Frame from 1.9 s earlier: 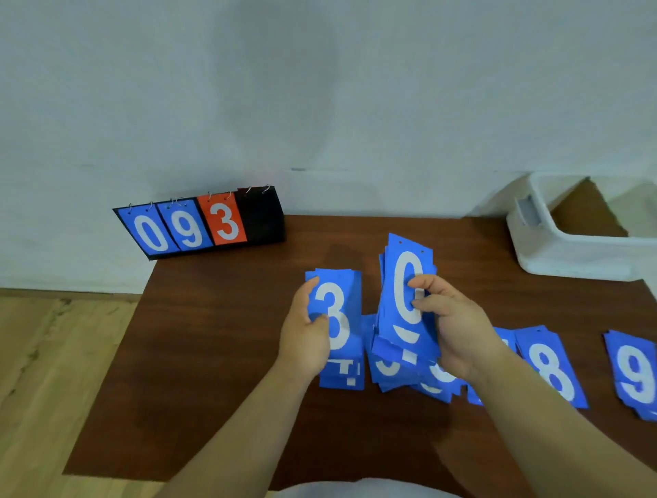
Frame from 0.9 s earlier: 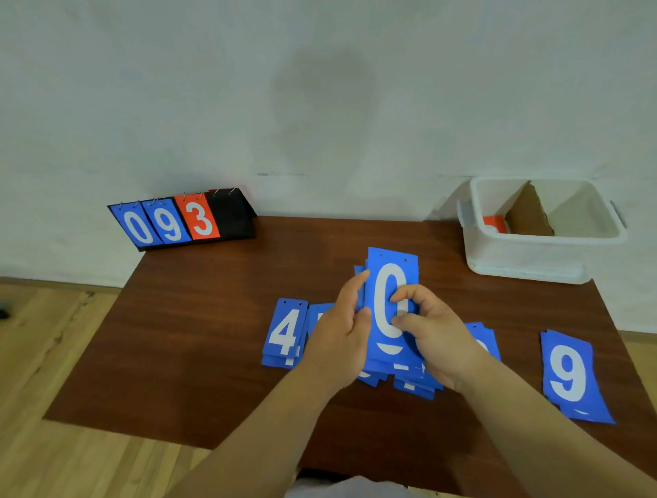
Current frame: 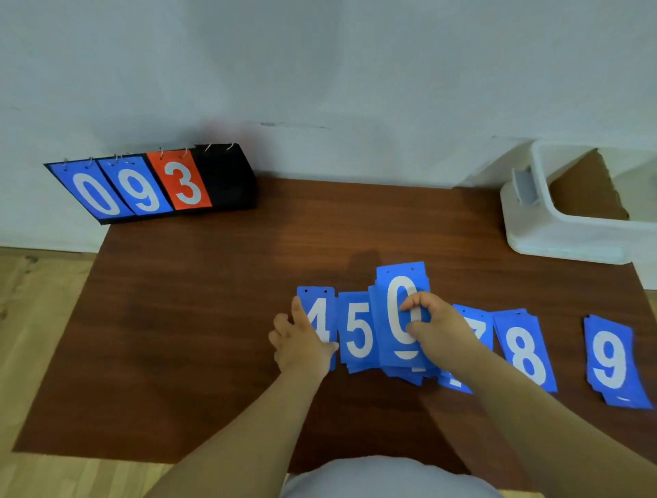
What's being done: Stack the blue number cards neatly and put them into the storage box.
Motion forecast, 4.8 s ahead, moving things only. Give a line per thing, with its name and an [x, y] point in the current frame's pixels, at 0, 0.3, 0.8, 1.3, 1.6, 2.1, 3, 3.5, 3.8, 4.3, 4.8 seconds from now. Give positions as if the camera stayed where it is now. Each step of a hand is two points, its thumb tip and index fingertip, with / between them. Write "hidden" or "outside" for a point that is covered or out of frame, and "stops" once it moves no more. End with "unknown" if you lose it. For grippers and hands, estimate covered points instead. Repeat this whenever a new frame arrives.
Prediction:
stack of blue cards with 0 on top: [402, 315] [394, 317] [388, 318] [444, 305] [529, 327] [563, 331] [486, 324] [472, 323] [479, 315] [536, 319] [581, 331]
blue number 4 cards: [318, 321] [317, 321] [294, 320] [391, 305] hidden hidden hidden hidden hidden hidden hidden
blue number 5 cards: [357, 331] [357, 331] [357, 331] [357, 331] [357, 331] [372, 322] [351, 317] [336, 313] [404, 305] hidden hidden
blue number 6 cards: [407, 375] [407, 375] [407, 375] [407, 375] [407, 375] [407, 375] [407, 375] [407, 375] [407, 375] [407, 375] [423, 328]
left hand: [337, 344]/[292, 296] [333, 345]/[303, 293] [280, 323]/[288, 303] [381, 323]/[380, 269] [507, 319]/[496, 275] [411, 324]/[365, 308] [377, 333]/[331, 298] [343, 315]/[320, 286] [407, 320]/[406, 278] [509, 296]/[479, 270] [439, 346]/[387, 312]
right hand: [416, 324]/[404, 312] [404, 323]/[393, 311] [395, 325]/[384, 312] [456, 324]/[448, 299] [537, 348]/[518, 317] [577, 343]/[570, 329] [497, 331]/[487, 320] [480, 337]/[472, 320] [488, 335]/[485, 313] [539, 336]/[542, 319] [592, 343]/[586, 330]

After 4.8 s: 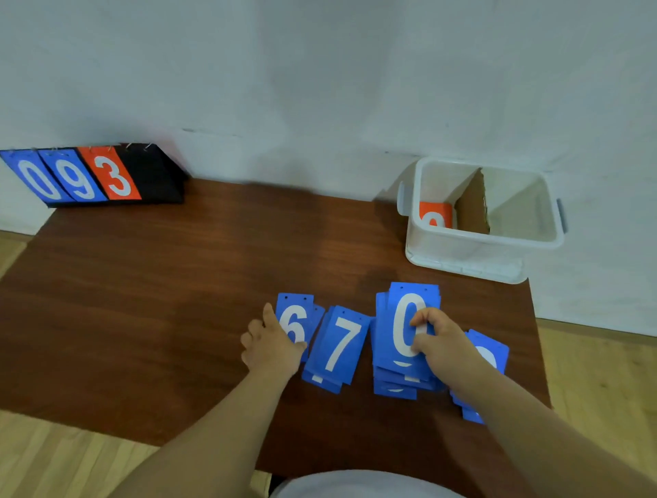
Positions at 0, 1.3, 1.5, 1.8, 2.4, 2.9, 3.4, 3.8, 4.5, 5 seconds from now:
stack of blue cards with 0 on top: [410, 332] [362, 301] [388, 314] [423, 324] [444, 354] [398, 319] [417, 312] [490, 339] [524, 389] [481, 351]
blue number 6 cards: [297, 323] [321, 275] [351, 281] hidden hidden hidden hidden hidden hidden hidden
blue number 7 cards: [338, 347] [338, 347] [338, 347] [338, 347] [346, 343] [335, 316] [380, 275] hidden hidden hidden
blue number 8 cards: [395, 388] [395, 388] [395, 388] [395, 388] [395, 388] [395, 388] [395, 388] [395, 388] [407, 359] [429, 361]
left hand: [307, 341]/[263, 304] [324, 281]/[333, 261] [356, 289]/[362, 266] [367, 299]/[357, 273] [353, 365]/[324, 310] [321, 325]/[326, 291] [396, 299]/[401, 268] [434, 314]/[418, 280] [406, 365]/[382, 315] [416, 344]/[421, 306]
right hand: [419, 344]/[412, 330] [366, 317]/[367, 297] [388, 331]/[391, 311] [420, 336]/[429, 321] [443, 363]/[448, 348] [398, 331]/[403, 316] [421, 316]/[421, 308] [492, 350]/[498, 335] [527, 398]/[528, 384] [478, 367]/[487, 350]

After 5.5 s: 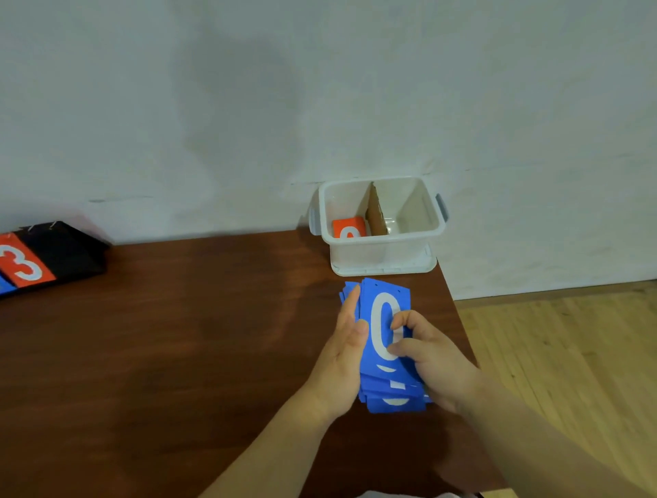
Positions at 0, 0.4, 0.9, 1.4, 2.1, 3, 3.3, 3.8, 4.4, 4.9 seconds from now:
stack of blue cards with 0 on top: [386, 337] [486, 335] [512, 337] [473, 322] [415, 296] [397, 285] [394, 285] [391, 292] [388, 291] [389, 300]
blue number 9 cards: [425, 354] [429, 359] [429, 360] [429, 327] hidden hidden hidden hidden hidden hidden
left hand: [366, 314]/[361, 289] [427, 345]/[400, 319] [441, 366]/[397, 321] [423, 326]/[414, 285] [396, 292]/[371, 243] [390, 270]/[373, 251] [382, 257]/[380, 254] [375, 261]/[380, 263] [369, 268]/[383, 272] [381, 286]/[375, 261]
right hand: [390, 352]/[390, 336] [490, 346]/[485, 325] [513, 342]/[509, 328] [478, 335]/[475, 316] [417, 294]/[433, 247] [397, 285]/[407, 257] [393, 288]/[404, 260] [401, 273]/[399, 271] [402, 263]/[395, 282] [399, 258]/[394, 282]

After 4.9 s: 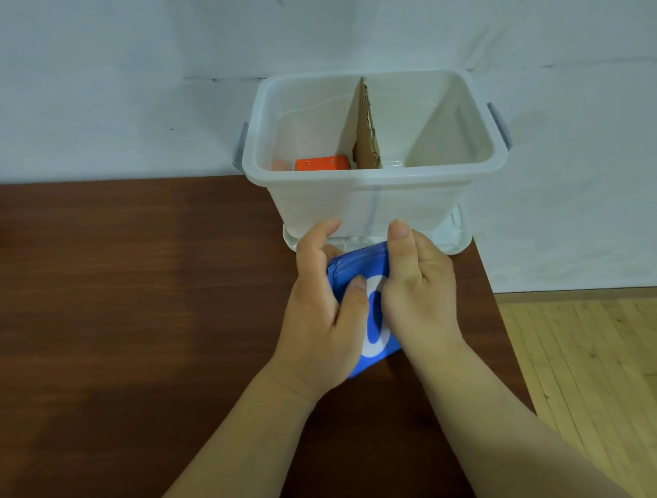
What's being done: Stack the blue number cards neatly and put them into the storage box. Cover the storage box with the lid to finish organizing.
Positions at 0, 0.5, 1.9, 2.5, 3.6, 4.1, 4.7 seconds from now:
stack of blue cards with 0 on top: [372, 308] [379, 340] [377, 325] hidden [395, 145] [414, 163] [419, 219]
white plastic storage box: [372, 152] [372, 152] [372, 152] [372, 152] [369, 162] [386, 174] [381, 204]
left hand: [357, 277]/[344, 222] [345, 307]/[324, 241] [331, 313]/[344, 265] [252, 52]/outside [260, 143]/[274, 110] [271, 142]/[279, 102] [248, 166]/[248, 114]
right hand: [399, 218]/[387, 271] [375, 324]/[376, 243] [408, 309]/[400, 281] [431, 71]/outside [419, 159]/[415, 164] [464, 92]/[448, 77] [515, 138]/[494, 106]

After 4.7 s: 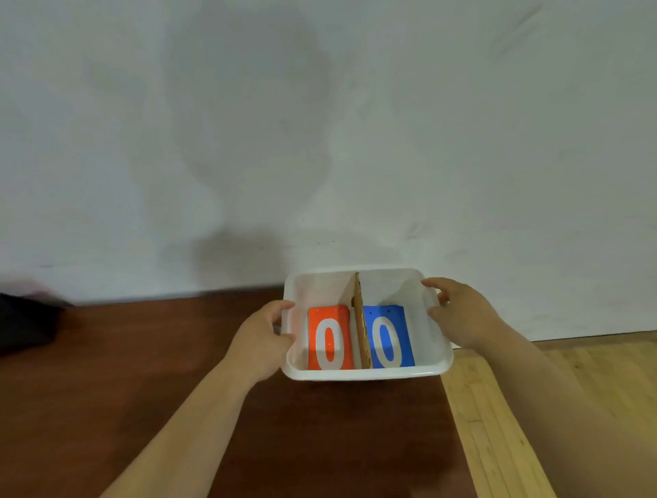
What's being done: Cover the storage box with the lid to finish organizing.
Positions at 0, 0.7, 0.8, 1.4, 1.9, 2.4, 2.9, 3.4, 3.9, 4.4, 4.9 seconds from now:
stack of blue cards with 0 on top: [388, 338] [397, 440] [397, 440] [397, 440] [397, 440] [397, 440] [397, 440] hidden hidden hidden hidden
white plastic storage box: [366, 323] [372, 425] [368, 432] stops
white plastic lid with handle: [358, 345] [358, 345] [358, 345] [362, 313] [352, 292] [356, 353] [358, 411] [364, 431] [363, 417] stops
left hand: [298, 333]/[294, 300] [286, 397]/[282, 355] [289, 376]/[284, 340] [324, 306]/[306, 282] [295, 266]/[284, 261] [275, 357]/[277, 370] [312, 465]/[288, 410] outside/[304, 446] outside/[302, 424] [354, 475]/[325, 401] [389, 471]/[380, 400]
right hand: [430, 306]/[421, 283] [431, 376]/[428, 349] [424, 361]/[422, 336] [388, 309]/[401, 286] [412, 249]/[403, 246] [424, 331]/[409, 333] [423, 433]/[418, 401] [416, 471]/[422, 418] [412, 462]/[422, 410] [413, 462]/[423, 411] [429, 433]/[445, 397]

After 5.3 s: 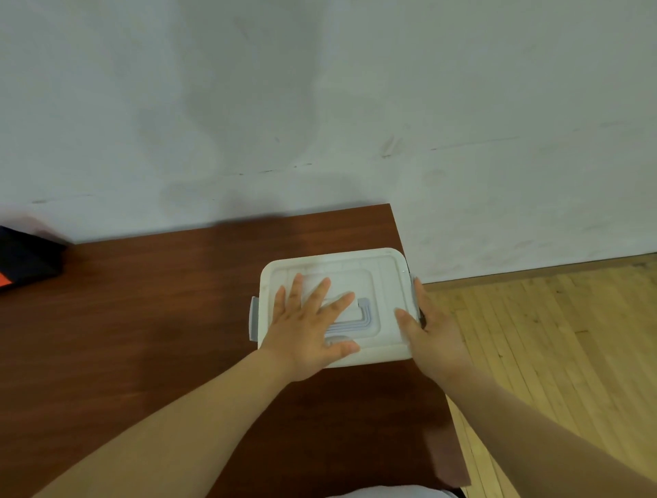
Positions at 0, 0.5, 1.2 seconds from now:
left hand: [355, 339]/[348, 291] [320, 310]/[304, 271] [276, 328]/[250, 297]
right hand: [401, 309]/[412, 275] [360, 300]/[375, 261] [297, 316]/[303, 272]

